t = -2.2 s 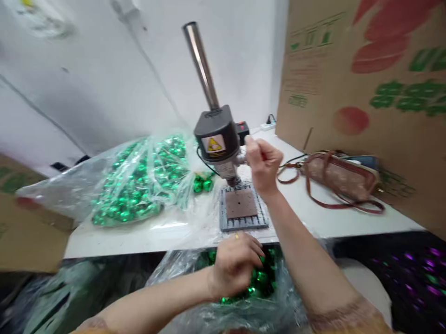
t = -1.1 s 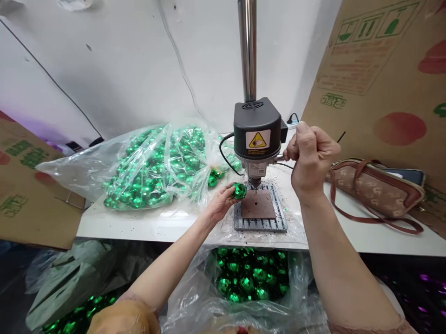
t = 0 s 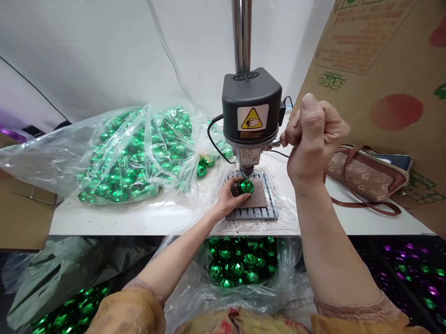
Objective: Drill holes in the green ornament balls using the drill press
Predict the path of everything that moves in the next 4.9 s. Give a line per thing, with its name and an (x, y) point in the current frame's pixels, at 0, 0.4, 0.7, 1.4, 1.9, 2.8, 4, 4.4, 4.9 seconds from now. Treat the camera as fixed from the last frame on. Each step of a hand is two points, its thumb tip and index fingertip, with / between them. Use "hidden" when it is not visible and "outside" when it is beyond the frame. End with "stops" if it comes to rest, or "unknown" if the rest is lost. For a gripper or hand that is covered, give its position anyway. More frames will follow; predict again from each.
drill press feed lever: (286, 141) (285, 142) (284, 143) (278, 150) (279, 151) (286, 143) stops
green faceted ornament ball: (246, 187) (248, 188) (249, 188) (247, 188) (248, 188) (249, 238) hidden hidden hidden
green faceted ornament ball: (201, 170) (201, 170) (201, 170) (201, 170) (201, 170) (201, 170) (229, 182) (241, 184) (247, 187)
left hand: (251, 193)/(244, 179) (254, 195)/(248, 181) (254, 193)/(247, 181) (254, 194)/(247, 181) (255, 194)/(247, 181) (255, 246)/(252, 230) (224, 176)/(224, 175) (244, 185)/(235, 178) (252, 193)/(244, 179)
right hand: (317, 90)/(304, 135) (316, 90)/(303, 135) (309, 96)/(304, 140) (299, 139)/(306, 168) (295, 153)/(306, 178) (305, 101)/(304, 131) (306, 100)/(301, 133) stops

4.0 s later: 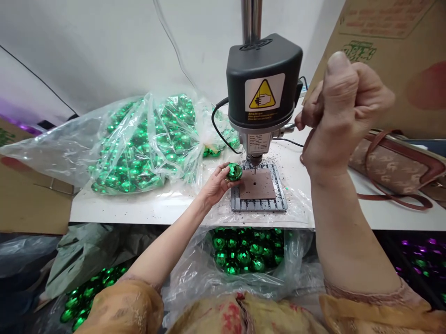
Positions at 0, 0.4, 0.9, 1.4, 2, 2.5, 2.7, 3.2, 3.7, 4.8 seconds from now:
drill press feed lever: (298, 123) (301, 124) (302, 123) (301, 125) (296, 133) (299, 129) (299, 117) (296, 116) (297, 113) (301, 116)
green faceted ornament ball: (235, 173) (249, 174) (257, 177) (260, 176) (260, 175) (261, 175) (259, 176) hidden hidden hidden
green faceted ornament ball: hidden hidden hidden hidden hidden hidden hidden hidden (220, 150) (257, 178)
left hand: (229, 166)/(229, 165) (250, 176)/(241, 168) (258, 183)/(250, 169) (262, 184)/(253, 172) (263, 185)/(253, 172) (263, 183)/(252, 173) (260, 182)/(250, 172) (234, 202)/(237, 197) (230, 156)/(221, 149) (262, 185)/(254, 171)
right hand: (340, 57)/(322, 111) (344, 57)/(323, 109) (344, 57)/(324, 111) (336, 76)/(325, 124) (327, 120)/(324, 156) (319, 108)/(328, 148) (317, 44)/(320, 91) (323, 37)/(313, 89) (319, 30)/(316, 92) (327, 27)/(324, 88)

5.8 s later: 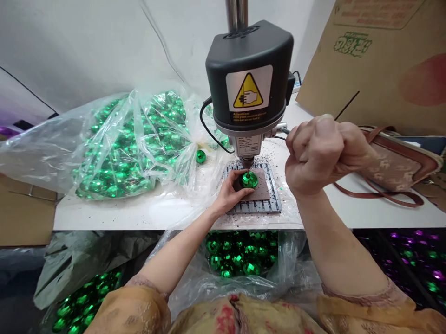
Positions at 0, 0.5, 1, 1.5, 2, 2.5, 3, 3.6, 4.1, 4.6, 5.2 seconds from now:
drill press feed lever: (289, 134) (289, 136) (289, 140) (297, 125) (294, 125) (295, 123) (298, 125) (299, 124) (292, 134) (290, 136) (295, 126)
green faceted ornament ball: (249, 181) (250, 180) (249, 181) (242, 202) hidden hidden hidden hidden hidden hidden hidden
green faceted ornament ball: (201, 157) (201, 157) (201, 157) (201, 157) (198, 157) (215, 160) (246, 177) (253, 183) (252, 180) (252, 180) (245, 186)
left hand: (255, 189)/(246, 173) (254, 189)/(246, 173) (255, 189)/(247, 173) (251, 210)/(243, 196) (205, 160)/(205, 157) (214, 153)/(212, 150) (246, 180)/(241, 165) (255, 186)/(247, 172) (255, 186)/(246, 172) (254, 186)/(246, 172) (249, 187)/(239, 178)
right hand: (322, 122)/(315, 158) (308, 140)/(315, 170) (297, 158)/(311, 181) (330, 33)/(321, 107) (336, 42)/(319, 114) (334, 43)/(319, 114) (340, 50)/(320, 113) (340, 55)/(320, 118) (322, 124)/(318, 162) (304, 144)/(318, 173) (329, 37)/(321, 114)

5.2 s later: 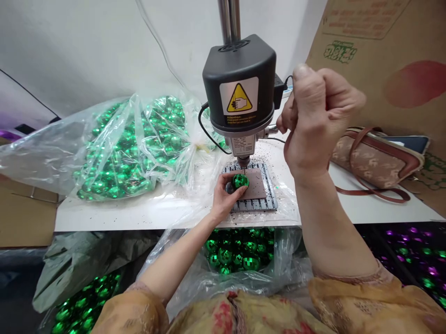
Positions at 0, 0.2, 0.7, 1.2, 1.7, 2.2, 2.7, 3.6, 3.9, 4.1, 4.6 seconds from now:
drill press feed lever: (281, 127) (281, 127) (277, 127) (276, 125) (280, 128) (284, 129) (284, 128) (291, 127) (291, 127) (293, 127) (288, 128)
green faceted ornament ball: (240, 183) (240, 250) hidden hidden hidden hidden hidden hidden hidden hidden hidden
green faceted ornament ball: hidden hidden hidden (216, 145) (218, 177) (223, 177) (227, 180) (232, 174) (239, 177) (241, 178) (245, 180)
left hand: (246, 186)/(236, 177) (251, 255)/(250, 238) (211, 162)/(213, 159) (221, 144)/(218, 142) (216, 173)/(220, 170) (216, 168)/(225, 172) (222, 172)/(225, 169) (235, 174)/(230, 166) (244, 181)/(237, 168) (247, 184)/(240, 168) (251, 187)/(245, 170)
right hand: (300, 55)/(303, 117) (305, 66)/(301, 118) (300, 71)/(300, 124) (302, 78)/(297, 128) (305, 80)/(301, 131) (307, 79)/(303, 131) (307, 79)/(301, 132) (309, 77)/(300, 127) (310, 80)/(298, 127) (312, 79)/(300, 128) (309, 87)/(304, 134)

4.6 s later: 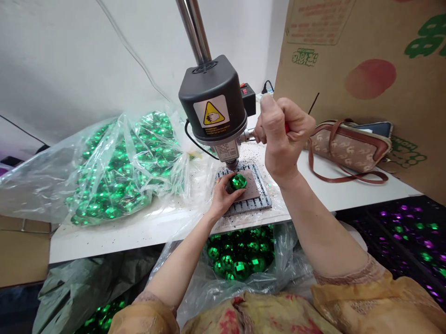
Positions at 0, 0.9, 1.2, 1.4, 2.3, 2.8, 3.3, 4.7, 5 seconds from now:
drill press feed lever: (259, 134) (257, 140) (258, 142) (255, 136) (250, 132) (249, 129) (251, 129) (255, 134) (255, 133)
green faceted ornament ball: hidden hidden hidden hidden hidden hidden (202, 161) (236, 180) (235, 180)
left hand: (245, 189)/(237, 173) (245, 189)/(238, 174) (245, 189)/(237, 174) (245, 187)/(236, 173) (229, 232)/(231, 233) (197, 155)/(198, 150) (203, 155)/(204, 155) (239, 186)/(233, 172) (240, 185)/(231, 173)
right hand: (264, 100)/(275, 136) (265, 144)/(282, 164) (264, 155)/(281, 172) (261, 108)/(274, 143) (259, 80)/(266, 121) (260, 82)/(266, 123) (262, 82)/(268, 124) (264, 88)/(273, 127) (264, 88)/(273, 129)

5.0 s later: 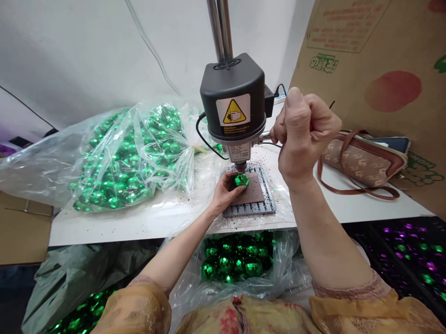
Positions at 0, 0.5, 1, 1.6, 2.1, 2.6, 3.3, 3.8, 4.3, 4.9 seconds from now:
drill press feed lever: (275, 135) (275, 137) (275, 141) (274, 145) (274, 139) (272, 135) (266, 132) (269, 135) (274, 136) (275, 136)
green faceted ornament ball: hidden hidden hidden hidden hidden hidden hidden (208, 163) (234, 177) (242, 180)
left hand: (246, 187)/(237, 174) (249, 191)/(240, 178) (249, 192)/(240, 179) (249, 192)/(239, 179) (250, 191)/(239, 179) (219, 286)/(221, 270) (202, 149)/(201, 142) (210, 158)/(208, 157) (235, 180)/(233, 169) (245, 187)/(239, 173)
right hand: (294, 90)/(293, 133) (292, 102)/(294, 142) (289, 132)/(296, 159) (281, 149)/(295, 171) (288, 116)/(292, 153) (289, 87)/(290, 130) (286, 89)/(285, 133) (288, 90)/(290, 138) (293, 93)/(293, 136) (293, 95)/(294, 135)

